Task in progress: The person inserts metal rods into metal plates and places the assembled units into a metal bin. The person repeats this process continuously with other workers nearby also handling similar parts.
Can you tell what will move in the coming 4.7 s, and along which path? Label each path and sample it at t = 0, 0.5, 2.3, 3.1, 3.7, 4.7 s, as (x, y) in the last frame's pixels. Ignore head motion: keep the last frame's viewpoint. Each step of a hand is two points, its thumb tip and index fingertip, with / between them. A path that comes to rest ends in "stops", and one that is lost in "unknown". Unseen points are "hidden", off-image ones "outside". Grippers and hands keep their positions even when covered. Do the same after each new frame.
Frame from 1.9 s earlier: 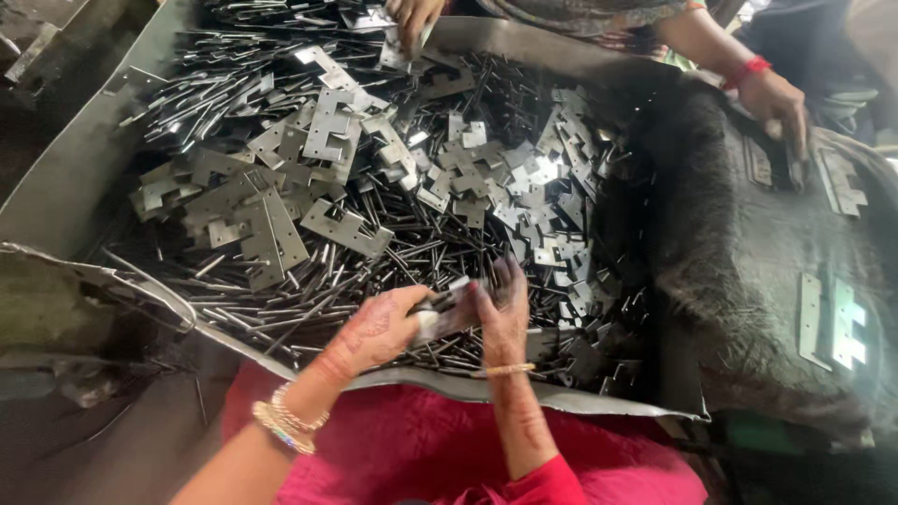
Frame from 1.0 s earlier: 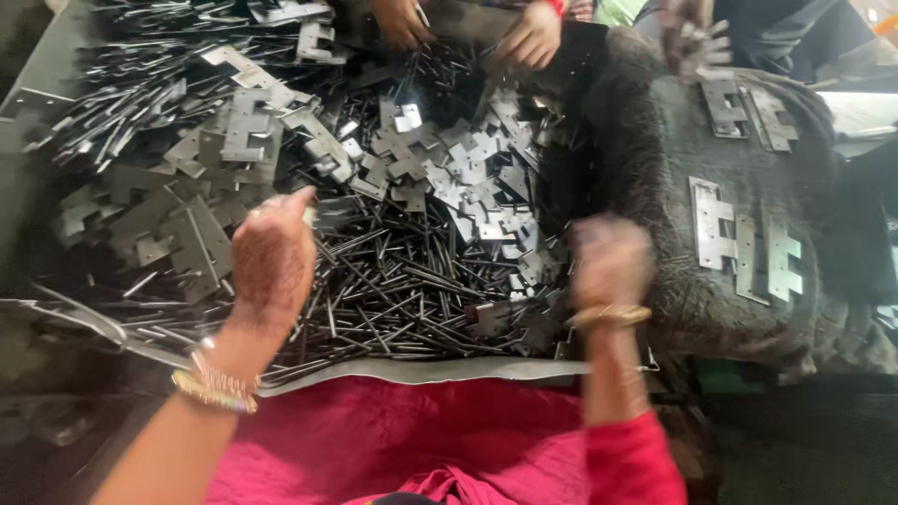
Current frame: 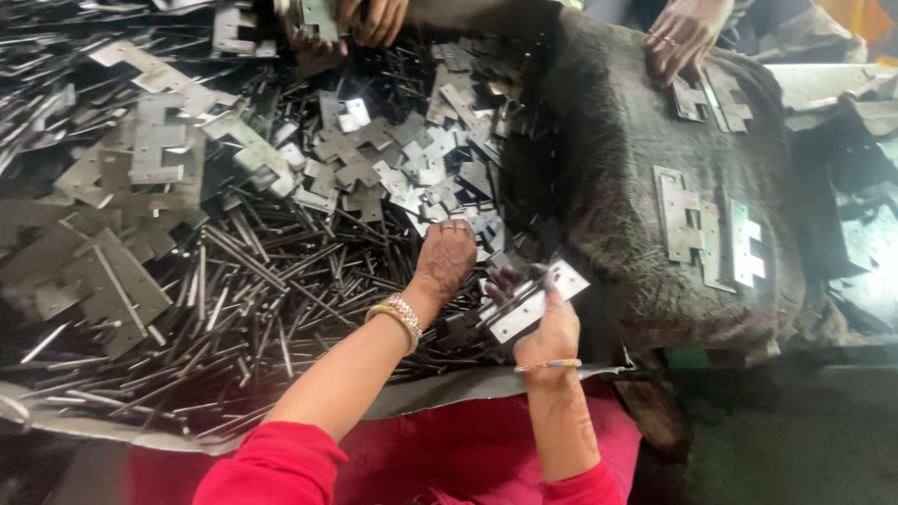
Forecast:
notched steel hinge plate: (537, 300) (453, 334) (687, 241) hidden hidden hidden
notched hinge plates with rod: hidden hidden hidden hidden (456, 293) (390, 322)
left hand: (460, 245)/(459, 235) (375, 273)/(364, 267) (229, 289)/(221, 250) (257, 270)/(261, 253) (373, 201)/(366, 200) (324, 280)/(338, 262)
right hand: (543, 273)/(529, 268) (446, 297)/(436, 295) (455, 265)/(449, 254) (421, 263)/(417, 258) (444, 301)/(460, 287) (406, 281)/(394, 283)

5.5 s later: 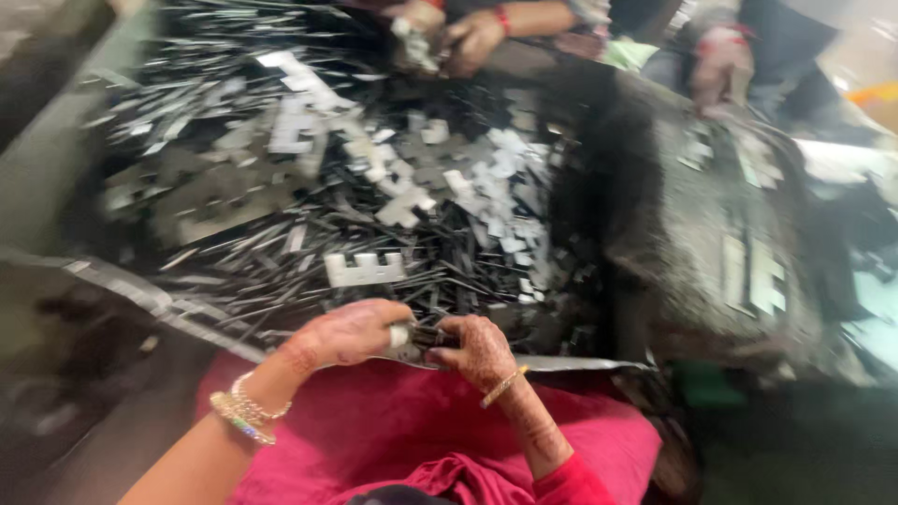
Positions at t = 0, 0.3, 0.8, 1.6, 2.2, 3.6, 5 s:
notched hinge plates with rod: (428, 337) (645, 244) (704, 241) (704, 241) (704, 241) hidden hidden
notched steel hinge plate: (363, 268) (369, 273) (422, 314) (495, 323) (404, 298) (702, 252) (702, 252)
notched steel hinge plate: (404, 206) (404, 206) (404, 206) (421, 217) (384, 321) (702, 252) (702, 252)
left hand: (395, 332)/(404, 314) (345, 284)/(347, 265) (415, 302)/(421, 288) (408, 230)/(399, 220) (384, 317)/(376, 300) (360, 304)/(361, 307) (408, 268)/(405, 267)
right hand: (435, 350)/(440, 329) (639, 270)/(650, 267) (417, 332)/(413, 312) (499, 297)/(489, 295) (411, 277)/(389, 274) (408, 336)/(408, 290) (477, 248)/(474, 247)

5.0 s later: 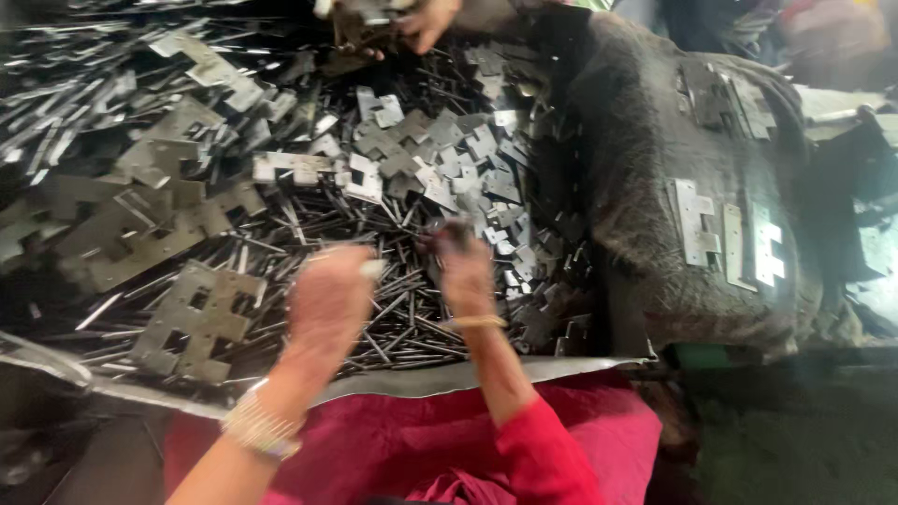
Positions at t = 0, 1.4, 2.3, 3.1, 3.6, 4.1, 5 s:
notched steel hinge plate: (219, 325) (219, 325) (219, 325) (272, 316) (449, 304) (590, 295) (407, 315)
notched hinge plates with rod: hidden (586, 328) (417, 316) (728, 198) (713, 202) stops
left hand: (366, 266)/(364, 265) (483, 214)/(470, 213) (398, 333)/(393, 315) (268, 283)/(255, 274) (334, 287)/(335, 278) (499, 229)/(501, 223) (389, 332)/(376, 309)
right hand: (441, 232)/(438, 232) (600, 304)/(580, 294) (434, 281)/(423, 266) (703, 195)/(730, 192) (462, 264)/(460, 263) (590, 271)/(571, 267) (457, 295)/(403, 284)

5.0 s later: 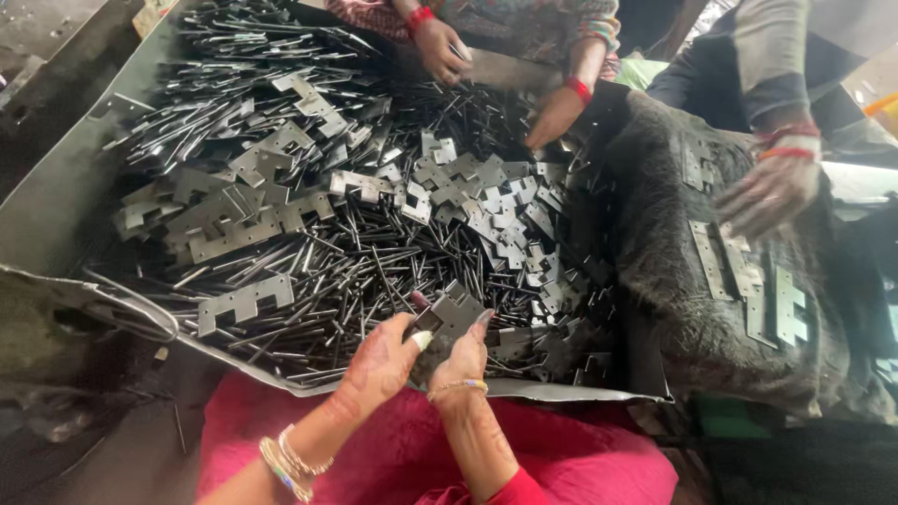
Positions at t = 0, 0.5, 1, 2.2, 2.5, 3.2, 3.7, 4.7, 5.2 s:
notched steel hinge plate: (449, 320) (507, 287) (717, 255) (717, 255) (717, 255) hidden hidden hidden hidden
notched steel hinge plate: (361, 185) (327, 188) (458, 300) (543, 338) (476, 318) (397, 326) (615, 254) (717, 258) (717, 258)
notched steel hinge plate: hidden hidden hidden hidden (414, 288) (414, 288) (414, 288) (414, 288) (436, 283)
left hand: (427, 339)/(416, 318) (352, 210)/(358, 200) (441, 299)/(445, 292) (430, 266)/(417, 262) (407, 260)/(411, 253) (378, 326)/(387, 310) (231, 237)/(222, 234) (330, 327)/(334, 312) (416, 305)/(395, 291)
right hand: (490, 317)/(441, 301) (505, 296)/(511, 296) (514, 297)/(504, 289) (544, 322)/(535, 311) (471, 300)/(458, 290) (410, 312)/(429, 275) (624, 278)/(630, 272) (470, 251)/(470, 256) (615, 268)/(611, 260)

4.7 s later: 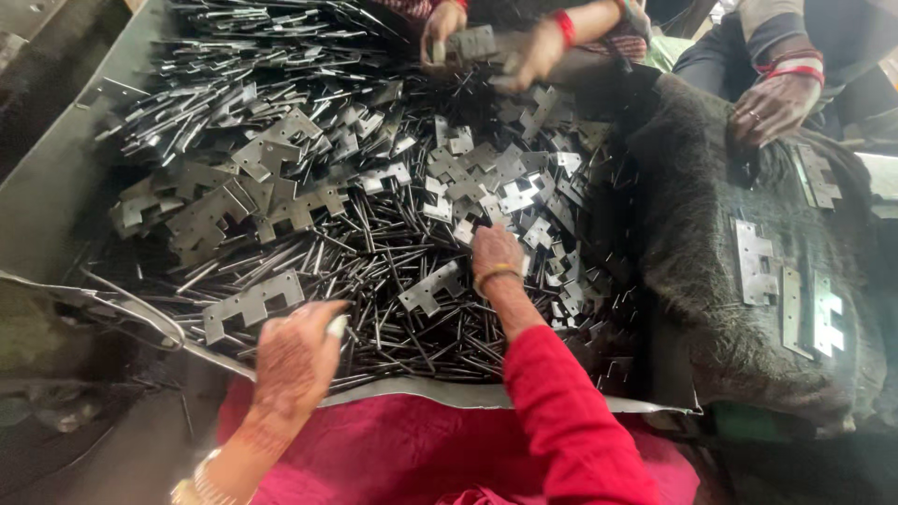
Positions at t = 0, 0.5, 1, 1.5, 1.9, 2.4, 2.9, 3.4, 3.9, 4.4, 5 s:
notched steel hinge plate: (253, 306) (253, 306) (253, 306) (253, 306) (253, 306) (258, 302) (264, 299) (268, 296) (292, 293) (521, 294) (460, 323)
notched steel hinge plate: (431, 288) (450, 276) (364, 270) (411, 275) (418, 308) (466, 335) (750, 256) (745, 281) (745, 281) hidden hidden
notched steel hinge plate: hidden (646, 276) (468, 317) (445, 304) (428, 295) (467, 338) (752, 256) (745, 281) (745, 281) hidden hidden
left hand: (339, 323)/(343, 306) (427, 297)/(405, 282) (346, 249)/(335, 238) (413, 247)/(412, 230) (426, 310)/(418, 291) (284, 288)/(288, 278) (270, 305)/(267, 257) (286, 258)/(276, 236) (308, 291)/(306, 272) (439, 214)/(442, 198) (391, 256)/(395, 236)
right hand: (484, 240)/(483, 245) (645, 266)/(640, 257) (467, 286)/(456, 278) (471, 272)/(450, 267) (443, 270)/(430, 261) (476, 338)/(486, 338) (743, 273)/(797, 286) (367, 341)/(343, 342) (410, 272)/(408, 255) (502, 282)/(496, 277) (455, 299)/(447, 291)

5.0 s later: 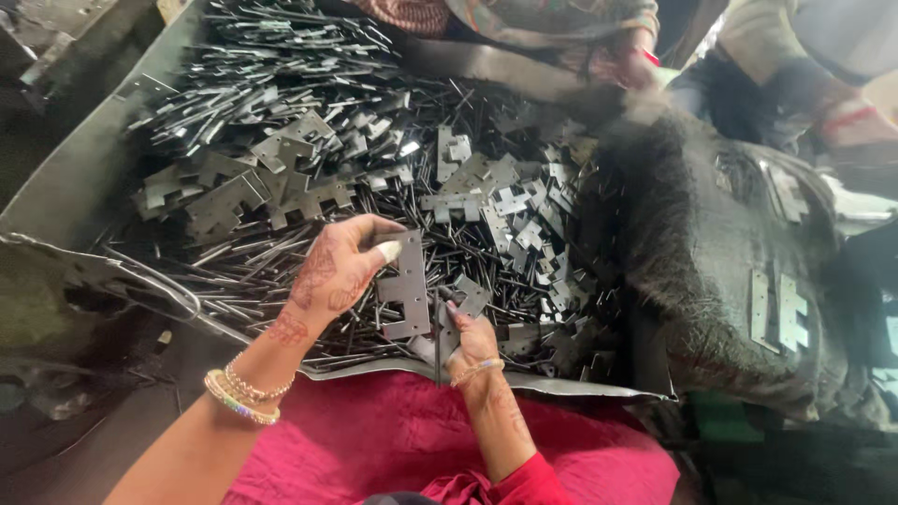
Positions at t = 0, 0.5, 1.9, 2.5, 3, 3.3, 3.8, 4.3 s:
notched steel hinge plate: (456, 320) (436, 281) (449, 324) (520, 302) (475, 315) (483, 323) (606, 262) (743, 271)
notched steel hinge plate: (407, 285) (302, 280) (430, 272) (436, 289) (436, 289) (436, 289) (433, 290) (491, 320)
notched steel hinge plate: (452, 208) (452, 208) (452, 208) (470, 201) (459, 332) (468, 335) (601, 264) (743, 271)
left hand: (394, 245)/(398, 229) (280, 252)/(277, 241) (403, 298)/(401, 293) (444, 209)/(443, 202) (435, 342)/(421, 326) (457, 336)/(454, 323) (410, 300)/(412, 282) (467, 331)/(485, 322)
right hand: (452, 299)/(444, 291) (449, 286)/(456, 284) (468, 298)/(447, 296) (499, 305)/(491, 299) (522, 312)/(465, 289) (510, 310)/(491, 288) (586, 302)/(586, 301) (517, 309)/(496, 323)

